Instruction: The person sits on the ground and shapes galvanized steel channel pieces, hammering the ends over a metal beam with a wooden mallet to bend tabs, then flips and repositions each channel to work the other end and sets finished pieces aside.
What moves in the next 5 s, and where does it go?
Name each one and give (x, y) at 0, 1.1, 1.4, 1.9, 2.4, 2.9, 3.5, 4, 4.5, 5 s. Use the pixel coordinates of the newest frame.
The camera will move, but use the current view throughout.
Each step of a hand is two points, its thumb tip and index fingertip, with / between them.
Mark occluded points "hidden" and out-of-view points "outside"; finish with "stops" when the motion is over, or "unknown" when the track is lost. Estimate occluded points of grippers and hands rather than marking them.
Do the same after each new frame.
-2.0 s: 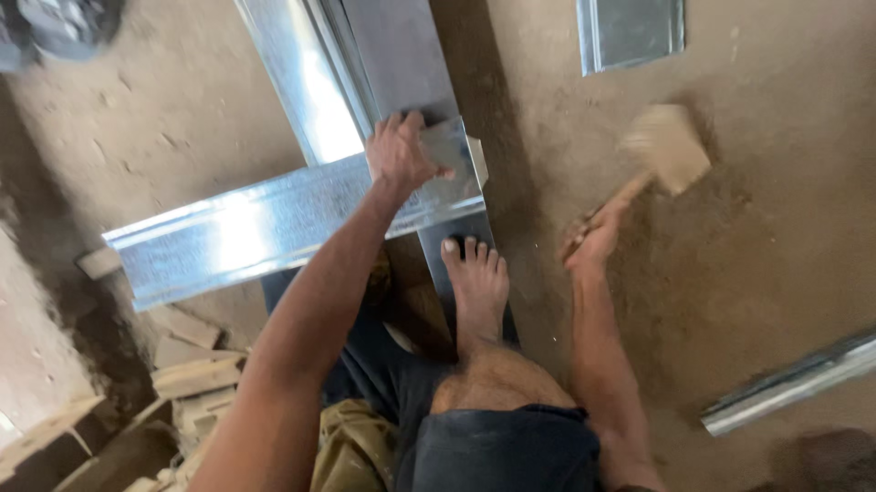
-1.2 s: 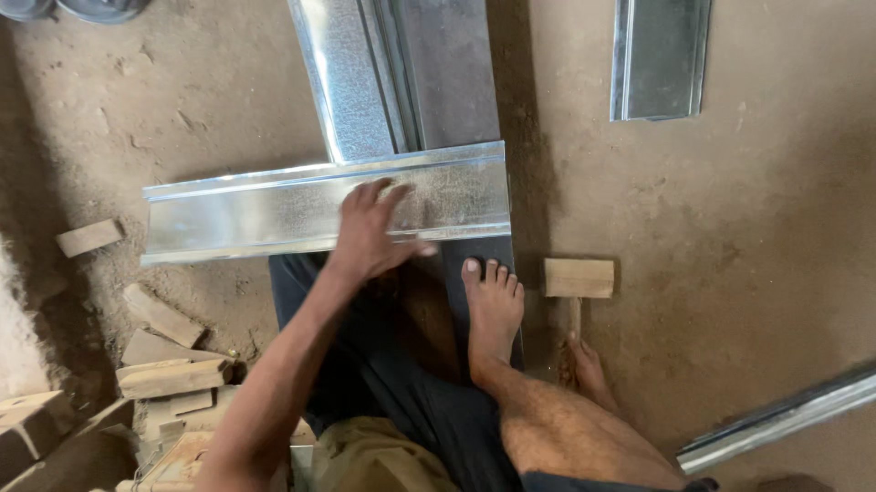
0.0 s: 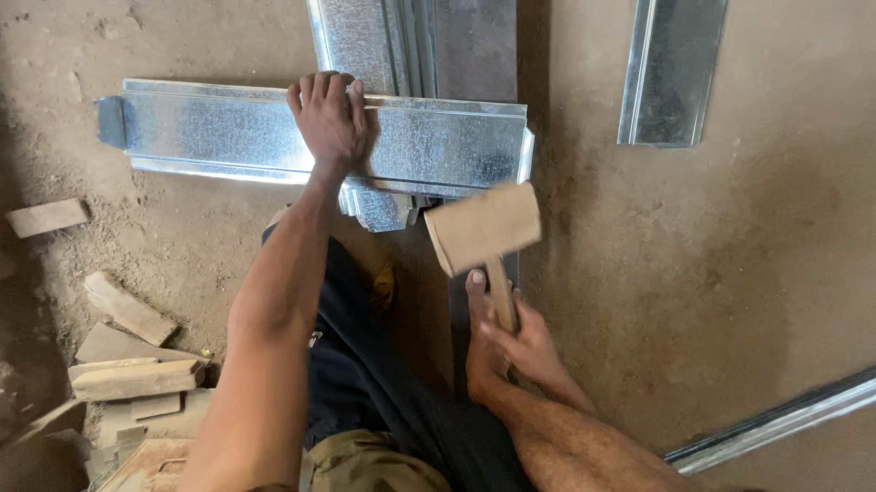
wooden mallet: (487, 243) (578, 244) (603, 244) stops
galvanized steel channel piece: (323, 139) (551, 63) outside outside (724, 12) (703, 14) stops
galvanized steel channel piece: (359, 55) (359, 55) (359, 55) (359, 55) (359, 55) (359, 55) (359, 55) (356, 25) (533, 167) (213, 176)
left hand: (357, 80)/(349, 81) (483, 82)/(432, 30) (502, 177)/(491, 54) (499, 171)/(487, 50) (500, 173)/(487, 49) (504, 151)/(490, 56) (374, 203)/(384, 202) (376, 205)/(383, 213) (358, 152)/(381, 157) outside
right hand: (486, 329)/(491, 321) (595, 260)/(604, 234) (695, 107)/(708, 94) (707, 75)/(713, 69) (770, 93)/(716, 116) (726, 118)/(704, 119) (545, 227)/(547, 219) (449, 236)/(444, 227) (701, 256)/(708, 260) (478, 256)/(484, 201)

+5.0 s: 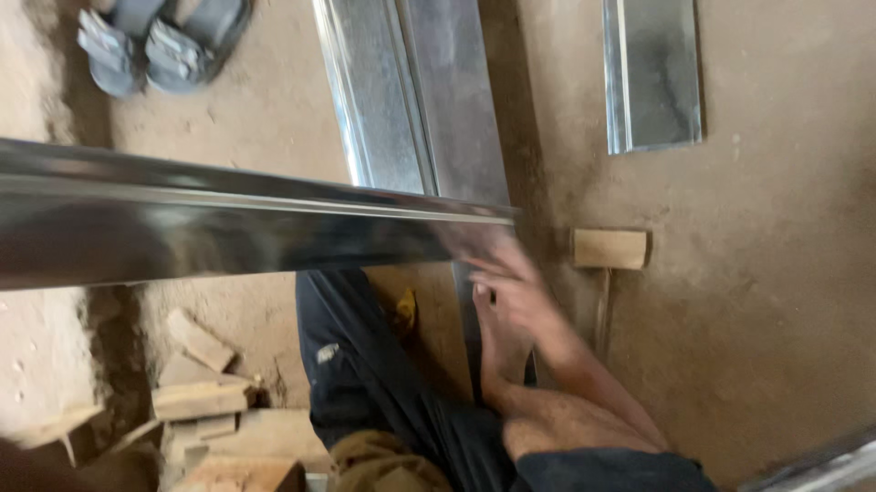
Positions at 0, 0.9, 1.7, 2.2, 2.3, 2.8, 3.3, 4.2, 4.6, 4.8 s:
wooden mallet: (609, 260) (609, 260) (609, 260) (609, 260) (609, 260) (611, 272) (588, 262) (592, 261) (602, 260) (602, 260)
galvanized steel channel piece: (253, 221) (263, 321) (271, 270) (311, 294) (302, 292) (333, 290) (349, 293) (329, 295) (315, 292) (331, 284)
left hand: outside outside/(5, 383) outside (163, 344)/(182, 343) (169, 347)/(158, 357) (490, 247)/(473, 218) (488, 254)/(472, 225) (463, 249)/(451, 211) (237, 312)/(219, 294) (239, 312)/(232, 321)
right hand: (484, 281)/(485, 231) (413, 260)/(419, 230) (486, 261)/(494, 240) (493, 263)/(520, 257) (538, 263)/(564, 246) (594, 341)/(597, 354) (579, 330)/(573, 333) (583, 319)/(583, 336) (527, 230)/(517, 250) (538, 232)/(530, 228)

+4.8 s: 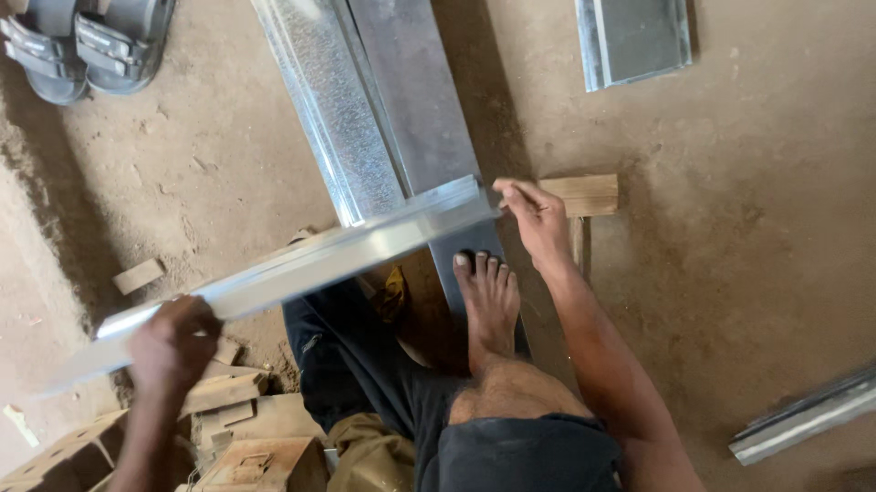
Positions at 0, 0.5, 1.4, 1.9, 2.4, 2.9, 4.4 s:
wooden mallet: (580, 206) (580, 206) (580, 206) (575, 213) (589, 216) (587, 175) (443, 207)
galvanized steel channel piece: (294, 271) (326, 243) (328, 228) (324, 231) (328, 232) (325, 232) (296, 141)
left hand: (217, 306)/(213, 316) (344, 229)/(329, 201) (461, 196)/(424, 154) (458, 195)/(422, 163) (458, 195)/(421, 155) (461, 197)/(427, 151) (319, 80)/(319, 91)
right hand: (506, 187)/(499, 183) (496, 185)/(495, 201) (493, 176)/(496, 192) (562, 268)/(571, 274) (537, 257)/(547, 266) (589, 214)/(563, 244) (459, 294)/(458, 273)

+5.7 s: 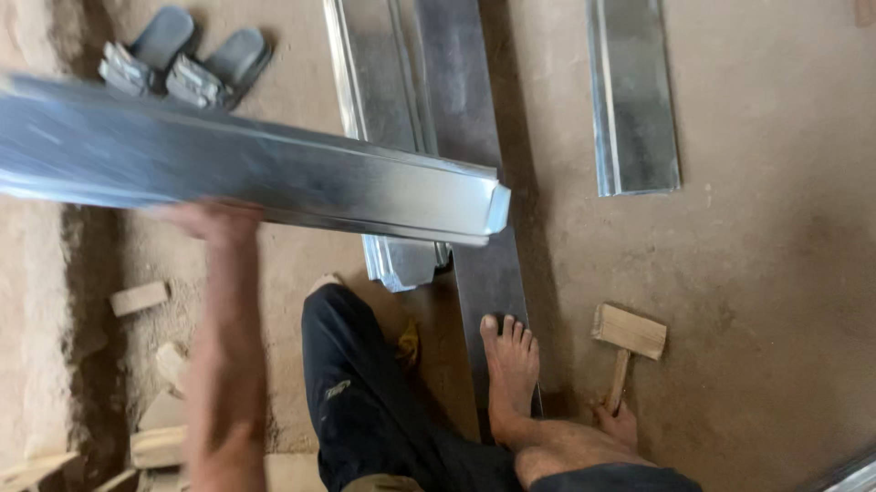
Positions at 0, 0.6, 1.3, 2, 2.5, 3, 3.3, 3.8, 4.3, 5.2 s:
wooden mallet: (627, 342) (618, 341) (603, 336) (651, 318) (545, 306) (590, 301) stops
galvanized steel channel piece: (253, 167) (301, 300) (337, 315) (348, 315) (339, 318) (336, 318) (321, 314) (351, 300) (360, 271) (366, 269)
left hand: (169, 208)/(130, 169) (421, 244)/(399, 242) (489, 286)/(470, 252) (490, 285)/(475, 257) (487, 286)/(475, 257) (415, 273)/(400, 234) (257, 332)/(242, 305) (287, 347)/(303, 323) (488, 257)/(461, 217) (490, 257)/(459, 220)
right hand: (540, 378)/(544, 377) (577, 388)/(581, 393) (578, 395)/(587, 404) (604, 374)/(584, 388) (577, 374)/(575, 383) (586, 358)/(590, 366) (529, 272)/(518, 300) (519, 265)/(516, 282) (523, 245)/(523, 259) (521, 243)/(520, 258)

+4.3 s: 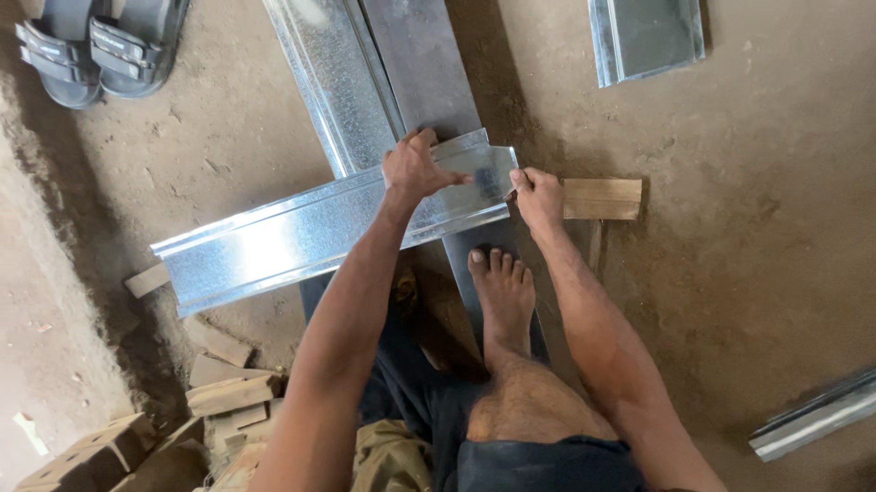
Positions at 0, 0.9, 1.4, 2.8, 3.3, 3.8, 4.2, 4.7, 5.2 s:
wooden mallet: (600, 209) (600, 209) (599, 210) (568, 165) (601, 238) (541, 220) (437, 145) (575, 234) (590, 227)
galvanized steel channel piece: (335, 223) (337, 221) (335, 225) (323, 228) (331, 217) (308, 161) (324, 161) stops
left hand: (472, 182)/(436, 140) (472, 183)/(432, 146) (468, 183)/(431, 146) (474, 180)/(435, 142) (452, 226)/(417, 158) (336, 131)/(326, 125) (348, 106)/(347, 118) (306, 148)/(314, 151) (284, 182)/(319, 173)
right hand: (508, 162)/(512, 178) (504, 160)/(506, 178) (575, 256)/(619, 248) (577, 198)/(561, 232) (591, 278)/(581, 294) (528, 301)/(537, 300) (436, 259)/(445, 254) (571, 314)/(583, 302) (486, 143)/(482, 128)

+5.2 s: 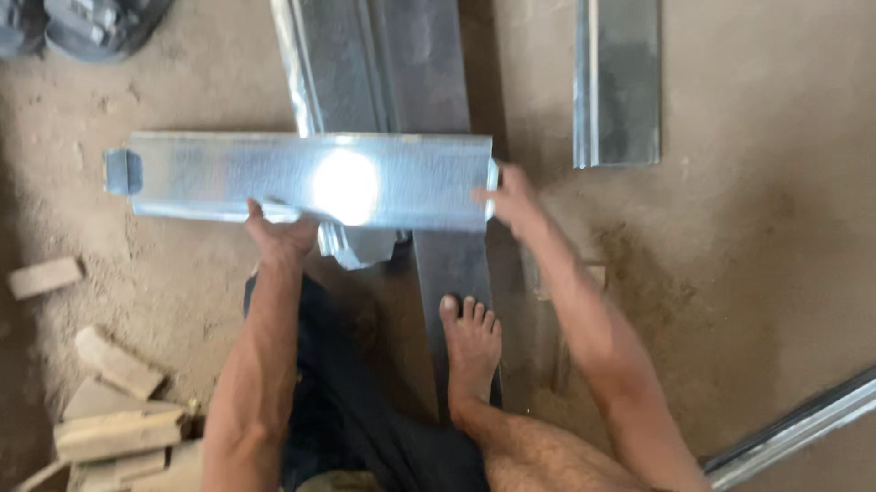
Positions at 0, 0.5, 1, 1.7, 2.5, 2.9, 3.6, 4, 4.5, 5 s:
galvanized steel channel piece: (308, 179) (598, 44) (644, 9) (624, 70) stops
galvanized steel channel piece: (335, 93) (335, 93) (335, 93) (335, 93) (334, 100) (481, 172) (178, 262) (210, 354) (223, 363) (172, 304)
left hand: (256, 193)/(291, 190) (487, 175)/(445, 77) (479, 201)/(459, 97) (385, 240)/(376, 234) (350, 253)/(366, 263) (363, 249)/(380, 245) outside outside outside outside
right hand: (473, 196)/(470, 182) (584, 202)/(590, 197) (655, 111)/(649, 109) (596, 239)/(592, 228) (405, 277)/(398, 277) (632, 270)/(635, 268) (399, 288)/(403, 238) (374, 276)/(385, 241) (370, 266)/(382, 232) (373, 270)/(376, 247)

